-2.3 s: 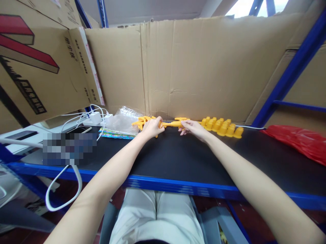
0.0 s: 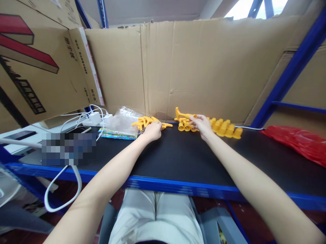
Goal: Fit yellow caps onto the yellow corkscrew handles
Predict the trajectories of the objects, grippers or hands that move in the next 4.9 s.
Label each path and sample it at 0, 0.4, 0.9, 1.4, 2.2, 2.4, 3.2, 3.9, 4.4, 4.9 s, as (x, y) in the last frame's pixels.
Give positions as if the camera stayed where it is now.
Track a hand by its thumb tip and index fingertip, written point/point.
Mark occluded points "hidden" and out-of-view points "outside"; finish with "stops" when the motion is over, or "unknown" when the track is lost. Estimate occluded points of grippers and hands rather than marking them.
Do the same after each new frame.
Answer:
yellow T-handle corkscrew: (181, 115) (176, 119) stops
yellow plastic cap: (193, 117) (181, 123) (176, 126) stops
yellow T-handle corkscrew: hidden hidden hidden (155, 122) (160, 118) (160, 115) (173, 140) stops
yellow plastic cap: (238, 133) (238, 133) (238, 133) (238, 133) (238, 133) (238, 133) (238, 133) (240, 130) (241, 128) (217, 112)
left hand: (158, 130)/(162, 129) (159, 136)/(162, 135) (159, 136)/(162, 135) (159, 132)/(159, 129) (158, 122)/(158, 121) (162, 118)/(161, 116) (172, 138)/(170, 137) (172, 139)/(169, 139) (172, 139)/(169, 139) (171, 143)/(169, 140)
right hand: (190, 115)/(194, 117) (179, 124)/(180, 120) (177, 128)/(177, 123) (178, 128)/(181, 124) (180, 128)/(183, 121) (179, 127)/(183, 120) (183, 123)/(187, 118) (239, 128)/(244, 124) (236, 129)/(239, 126) (215, 114)/(217, 109)

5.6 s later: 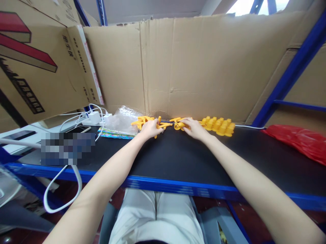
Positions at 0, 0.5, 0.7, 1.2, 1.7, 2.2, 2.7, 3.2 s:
right hand: (184, 127)/(179, 122) (183, 128)/(179, 123) (180, 130)/(175, 125) (181, 132)/(177, 121) (180, 127)/(179, 124) (180, 123)/(179, 125) (180, 122)/(182, 128) (179, 124)/(179, 125)

